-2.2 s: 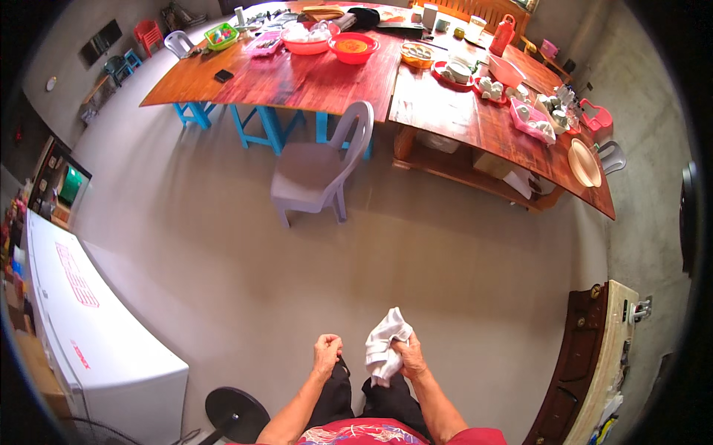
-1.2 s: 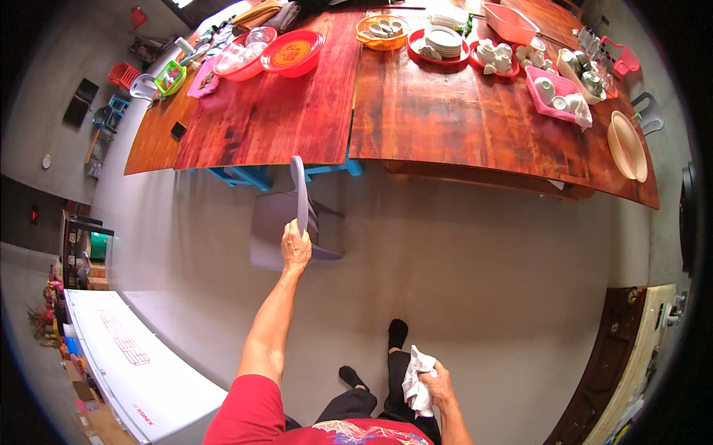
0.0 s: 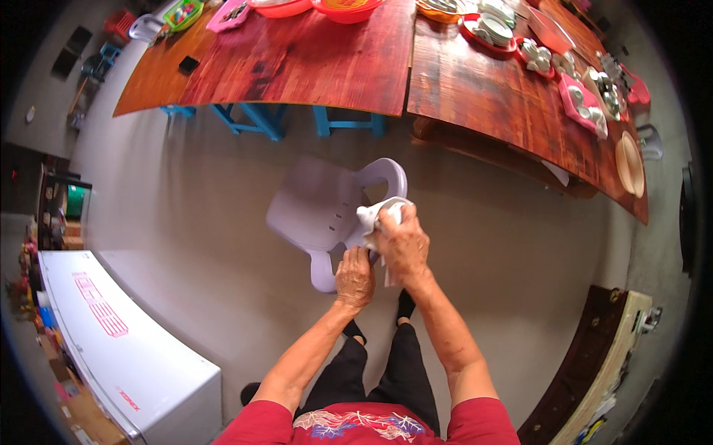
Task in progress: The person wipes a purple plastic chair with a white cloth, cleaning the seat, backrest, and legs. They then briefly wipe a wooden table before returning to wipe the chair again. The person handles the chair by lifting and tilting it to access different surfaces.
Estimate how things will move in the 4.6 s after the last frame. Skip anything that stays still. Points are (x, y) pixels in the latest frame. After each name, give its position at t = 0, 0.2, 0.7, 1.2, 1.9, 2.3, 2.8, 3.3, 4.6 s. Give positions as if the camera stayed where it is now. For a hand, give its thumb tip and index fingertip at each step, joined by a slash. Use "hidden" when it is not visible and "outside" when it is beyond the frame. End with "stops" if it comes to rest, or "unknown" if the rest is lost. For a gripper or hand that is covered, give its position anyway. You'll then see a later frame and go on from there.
purple plastic chair: (336, 217) (328, 219) (314, 263) (306, 274) (318, 274) (315, 274) (307, 277) stops
white cloth: (379, 218) (390, 198) (368, 302) (374, 300) (383, 295) (333, 322) (328, 275) (310, 313) (280, 324)
left hand: (367, 264)/(366, 249) (371, 269)/(372, 251) (327, 339)/(330, 326) (324, 351)/(319, 335) (298, 338)/(288, 344) (295, 337)/(282, 340) (296, 339)/(283, 341) (289, 330)/(284, 333) (273, 343)/(282, 334)
right hand: (378, 232)/(383, 214) (393, 200)/(392, 188) (372, 304)/(372, 295) (378, 295)/(376, 289) (391, 298)/(380, 293) (340, 323)/(328, 314) (331, 278)/(326, 272) (314, 314)/(308, 306) (299, 333)/(279, 327)

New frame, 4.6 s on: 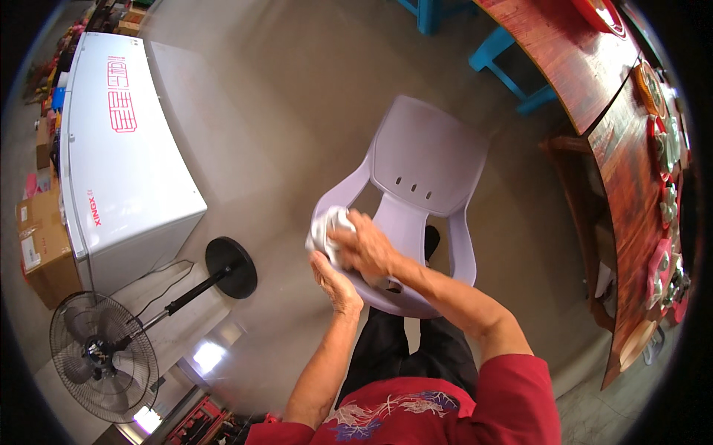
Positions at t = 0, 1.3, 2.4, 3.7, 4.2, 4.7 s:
white cloth: (330, 230) (337, 222) (394, 223) (395, 213) (373, 221) (422, 273)
left hand: (312, 252)/(324, 240) (321, 249)/(329, 244) (339, 252)/(330, 247) (335, 259)/(327, 255) (328, 255)/(327, 252) (326, 245)/(326, 242)
right hand: (344, 254)/(328, 233) (346, 236)/(339, 223) (396, 229)/(391, 221) (402, 228)/(393, 208) (380, 236)/(374, 215) (436, 294)/(422, 276)

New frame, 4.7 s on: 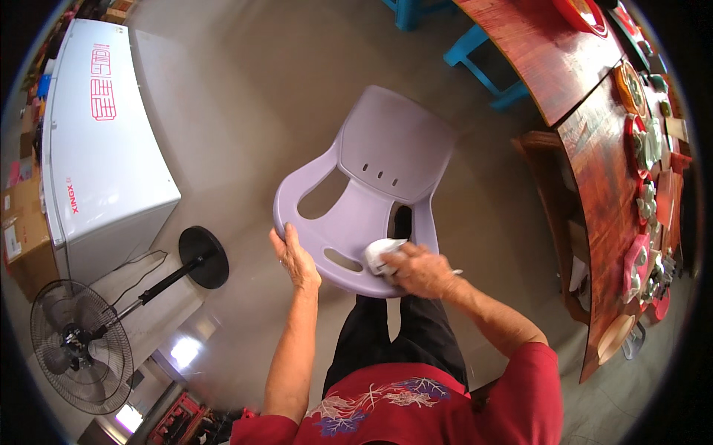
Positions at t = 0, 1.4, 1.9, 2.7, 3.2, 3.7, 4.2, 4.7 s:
purple plastic chair: (371, 191) (360, 200) (353, 198) (347, 206) (348, 210) (349, 226) (356, 233) (357, 236)
white cloth: (383, 255) (382, 240) (400, 183) (356, 183) (354, 197) (341, 196) (315, 228) (313, 266)
left hand: (288, 225)/(289, 223) (294, 258)/(275, 254) (290, 267)/(273, 263) (292, 259)/(272, 249) (287, 266)/(261, 250) (274, 261)/(260, 242) (278, 255)/(263, 234) (275, 259)/(267, 241)
right hand: (397, 276)/(383, 258) (389, 251)/(379, 239) (407, 189)/(396, 180) (368, 188)/(354, 183) (371, 202)/(361, 202) (341, 211)/(334, 193) (321, 234)/(308, 217) (330, 281)/(311, 256)

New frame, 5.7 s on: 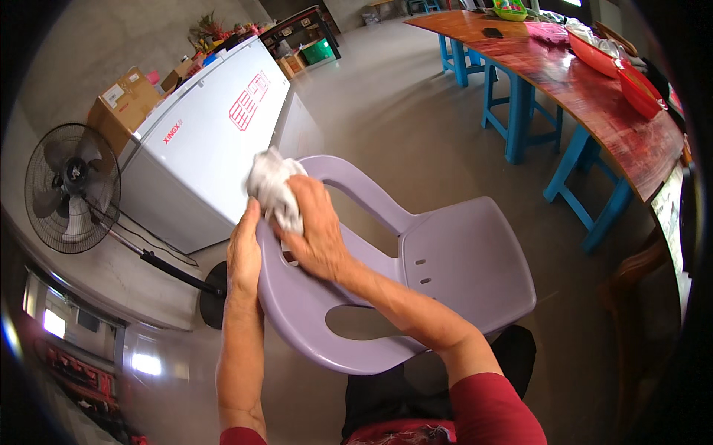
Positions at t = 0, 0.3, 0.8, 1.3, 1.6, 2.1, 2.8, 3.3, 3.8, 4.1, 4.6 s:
purple plastic chair: (392, 267) (394, 275) (392, 276) (390, 280) (398, 279) (391, 259) (389, 252) stops
white cloth: (275, 187) (366, 167) (419, 262) (468, 217) (472, 214) (448, 261) (490, 234) (461, 262) (457, 211) (396, 258) (486, 245)
left hand: (257, 205)/(275, 203) (268, 211)/(276, 203) (266, 213)/(275, 202) (241, 208)/(271, 202) (357, 366)/(323, 313) (343, 316)/(312, 266) (333, 295)/(310, 254) (330, 291)/(306, 253) (332, 293)/(304, 254) (334, 291)/(307, 251) (326, 291)/(300, 255)
right hand: (285, 225)/(289, 182) (367, 194)/(362, 160) (417, 298)/(406, 282) (466, 243)/(465, 225) (470, 235)/(470, 218) (453, 283)/(445, 266) (495, 249)/(491, 237) (474, 287)/(465, 259) (459, 229)/(457, 214) (407, 280)/(391, 270) (491, 266)/(484, 251)

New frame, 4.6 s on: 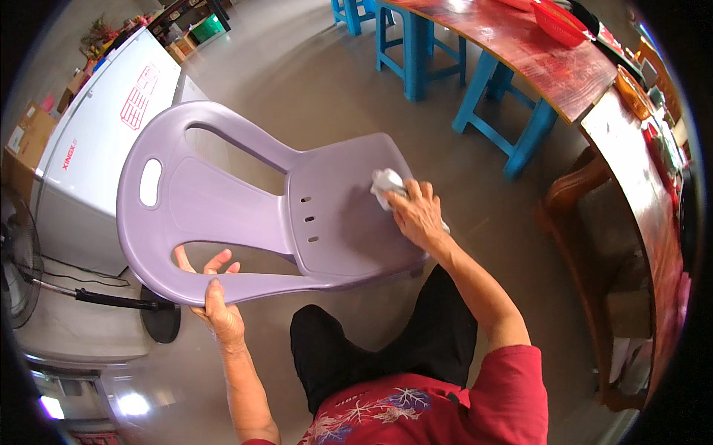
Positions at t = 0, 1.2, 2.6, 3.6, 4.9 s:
white cloth: (389, 187) (392, 135) (351, 161) (378, 166) (424, 219)
left hand: (215, 281)/(183, 249) (379, 287)/(373, 235) (394, 282)/(379, 226) (391, 281)/(387, 232) (373, 285)/(380, 235)
right hand: (399, 208)/(387, 194) (395, 133)/(393, 124) (365, 187)/(344, 175) (389, 178)/(387, 162) (431, 221)/(435, 212)

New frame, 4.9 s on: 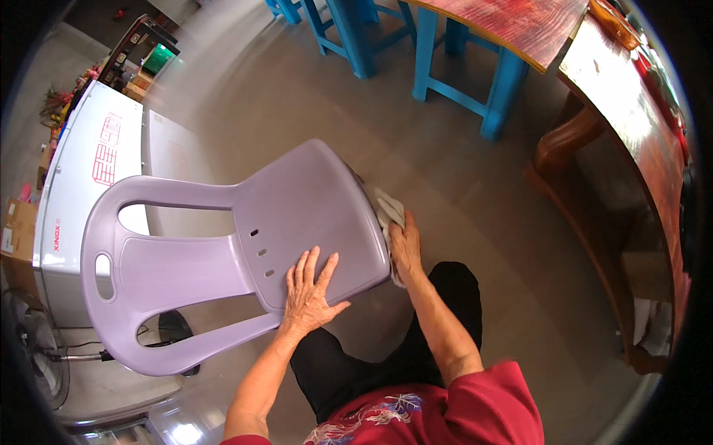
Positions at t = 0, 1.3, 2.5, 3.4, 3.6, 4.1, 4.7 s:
purple plastic chair: (239, 256) (243, 256) (247, 258) (250, 261) (257, 257) (251, 261) (251, 259)
white cloth: (390, 220) (397, 247) (394, 309) (362, 195) (379, 207) (360, 202) (372, 216)
left hand: (345, 305)/(336, 256) (345, 304)/(336, 254) (319, 344)/(329, 309) (380, 291)/(353, 246) (385, 291)/(359, 245) (381, 292)/(353, 247) unknown
right hand: (396, 222)/(402, 207) (404, 243)/(403, 234) (391, 300)/(380, 291) (358, 194)/(356, 191) (378, 207)/(384, 200) (358, 201)/(360, 205) (368, 210)/(362, 206)

